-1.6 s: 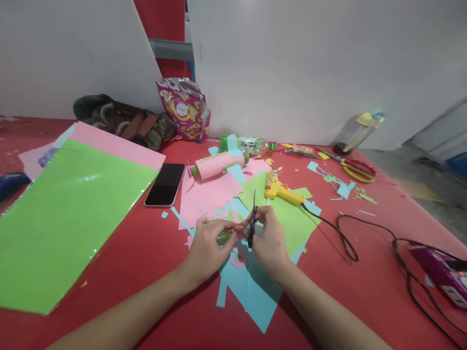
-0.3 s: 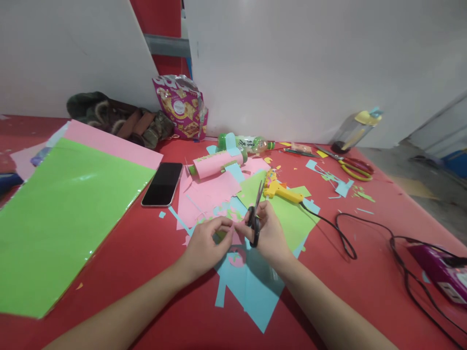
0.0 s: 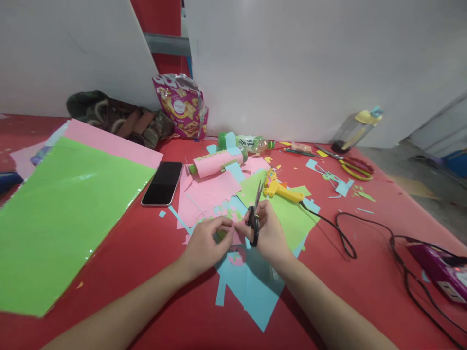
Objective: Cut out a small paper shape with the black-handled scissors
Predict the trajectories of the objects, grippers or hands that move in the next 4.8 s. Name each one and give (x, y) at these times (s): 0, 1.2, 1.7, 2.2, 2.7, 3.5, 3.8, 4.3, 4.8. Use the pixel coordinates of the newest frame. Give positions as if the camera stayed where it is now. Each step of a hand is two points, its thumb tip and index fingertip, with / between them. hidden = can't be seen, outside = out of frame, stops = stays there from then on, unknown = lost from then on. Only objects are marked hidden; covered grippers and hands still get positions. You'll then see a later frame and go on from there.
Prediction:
black-handled scissors: (255, 215) (254, 215) (250, 218) (252, 214) (245, 217) stops
small pink and green paper shape: (235, 224) (233, 222) (232, 227) (223, 205) (225, 166) (239, 186) (242, 190) stops
left hand: (231, 231)/(235, 230) (232, 227)/(232, 237) (231, 228)/(231, 237) (223, 204)/(219, 212) (224, 163)/(221, 173) (235, 186)/(231, 195) (237, 190)/(234, 197) (237, 190)/(234, 200) (238, 190)/(233, 201)
right hand: (236, 226)/(255, 217) (235, 222)/(255, 217) (234, 231)/(250, 220) (240, 216)/(252, 216) (247, 224)/(247, 220) (249, 232)/(243, 221) (251, 227)/(243, 221) (249, 224)/(243, 223) (237, 223)/(244, 223)

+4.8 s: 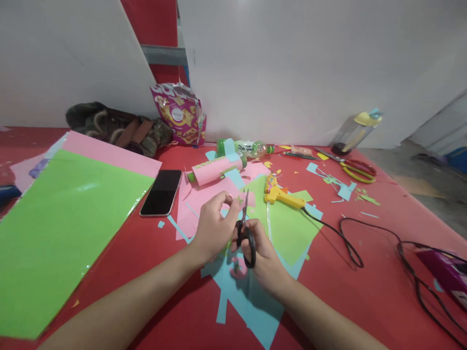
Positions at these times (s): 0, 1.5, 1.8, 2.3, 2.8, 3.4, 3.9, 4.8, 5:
black-handled scissors: (244, 227) (238, 234) (237, 235) (237, 235) (240, 236) (241, 235) (242, 232) (239, 236) (238, 236)
small pink and green paper shape: (241, 201) (229, 199) (228, 199) (225, 196) (229, 200) (235, 204) (235, 205) (229, 202) (228, 200)
left hand: (237, 200)/(232, 211) (225, 198)/(219, 208) (225, 199)/(217, 209) (223, 193)/(218, 201) (228, 200)/(222, 208) (235, 205)/(228, 213) (235, 205)/(227, 213) (230, 199)/(221, 207) (226, 199)/(222, 205)
right hand: (237, 236)/(244, 234) (230, 247)/(246, 243) (229, 248)/(246, 244) (227, 248)/(245, 244) (242, 253)/(245, 242) (243, 248)/(245, 242) (242, 244)/(247, 241) (233, 253)/(247, 242) (232, 253)/(246, 243)

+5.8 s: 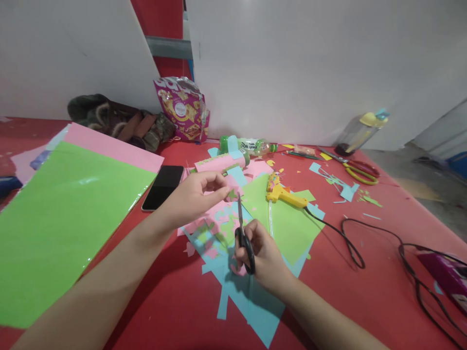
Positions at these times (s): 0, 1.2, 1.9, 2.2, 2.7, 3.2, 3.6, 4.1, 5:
black-handled scissors: (242, 233) (241, 236) (242, 234) (241, 234) (257, 224) (264, 222) (276, 216) (259, 220) (246, 229)
small pink and green paper shape: (232, 193) (234, 204) (234, 203) (234, 204) (238, 224) (244, 228) (254, 220) (245, 204) (240, 206)
left hand: (233, 187)/(228, 196) (234, 202)/(224, 210) (232, 201)/(226, 208) (234, 200)/(226, 208) (237, 217)/(232, 225) (243, 228)/(242, 234) (255, 224)/(249, 236) (245, 208)/(238, 221) (236, 211)/(230, 221)
right hand: (235, 248)/(249, 242) (244, 251)/(246, 241) (240, 244)/(248, 240) (232, 245)/(248, 240) (242, 237)/(261, 223) (244, 228)/(266, 216) (256, 219)/(280, 212) (244, 226)/(263, 215) (249, 240)/(245, 224)

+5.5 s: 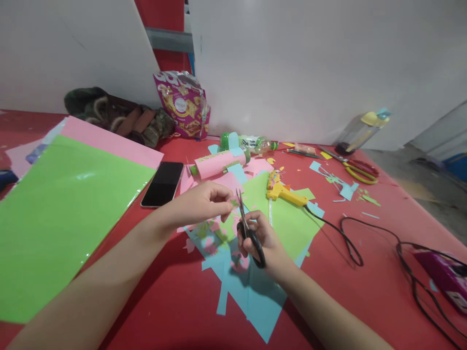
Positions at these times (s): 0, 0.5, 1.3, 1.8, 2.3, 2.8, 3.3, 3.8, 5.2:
black-handled scissors: (246, 227) (245, 229) (243, 231) (254, 223) (262, 219) (263, 217) (265, 216) (269, 216) (276, 213)
small pink and green paper shape: (236, 203) (233, 202) (227, 201) (233, 209) (241, 230) (243, 228) (247, 222) (248, 222) (254, 218)
left hand: (232, 208)/(222, 215) (228, 206)/(218, 213) (222, 205)/(211, 209) (226, 214)/(217, 217) (236, 232)/(229, 238) (246, 229)/(233, 239) (247, 223)/(237, 235) (248, 225)/(241, 238) (254, 220)/(250, 233)
right hand: (246, 240)/(245, 224) (246, 242)/(245, 225) (238, 247)/(243, 227) (256, 233)/(252, 217) (242, 228)/(258, 214) (241, 227)/(261, 213) (246, 223)/(264, 211) (250, 221)/(269, 210) (257, 216)/(276, 208)

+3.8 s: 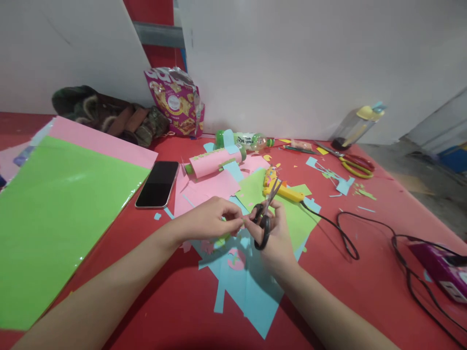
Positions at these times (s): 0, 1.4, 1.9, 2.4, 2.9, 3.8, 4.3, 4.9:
black-handled scissors: (264, 213) (271, 210) (254, 215) (244, 226) stops
small pink and green paper shape: (244, 220) (249, 215) (234, 190) (234, 193) (236, 193) stops
left hand: (243, 222)/(237, 236) (249, 217)/(246, 230) (234, 191)/(227, 204) (233, 193)/(223, 207) (235, 194)/(230, 208) (237, 195)/(231, 209) (236, 197)/(230, 212) (236, 199)/(229, 213)
right hand: (246, 218)/(264, 207) (252, 213)/(271, 204) (244, 220)/(253, 210) (240, 232)/(242, 223) (245, 228)/(245, 222) (244, 227)/(247, 224) (245, 229)/(245, 224) (247, 231)/(245, 227)

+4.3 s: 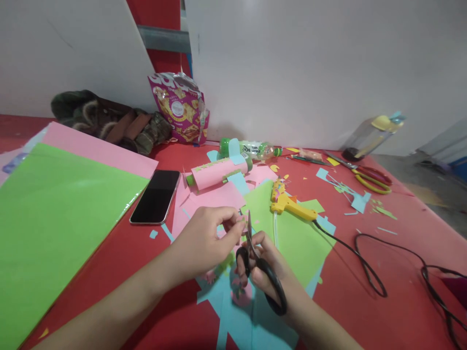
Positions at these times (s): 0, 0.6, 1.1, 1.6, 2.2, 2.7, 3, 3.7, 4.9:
black-handled scissors: (252, 256) (252, 257) (252, 258) (251, 259) (251, 259) (250, 258) (253, 253) (277, 239) (260, 248)
small pink and green paper shape: (245, 222) (244, 222) (245, 222) (244, 225) (244, 225) (245, 225) (242, 216) (255, 245) (241, 220)
left hand: (244, 222)/(235, 241) (243, 224)/(235, 243) (243, 225)/(235, 245) (245, 228)/(233, 246) (245, 228)/(233, 248) (244, 228)/(235, 247) (244, 219)/(236, 236) (258, 245)/(246, 265) (240, 218)/(232, 238)
right hand: (256, 271)/(253, 255) (258, 273)/(254, 258) (258, 272)/(253, 256) (258, 278)/(252, 258) (255, 277)/(252, 257) (253, 274)/(249, 255) (255, 263)/(249, 248) (256, 242)/(274, 230) (259, 260)/(254, 239)

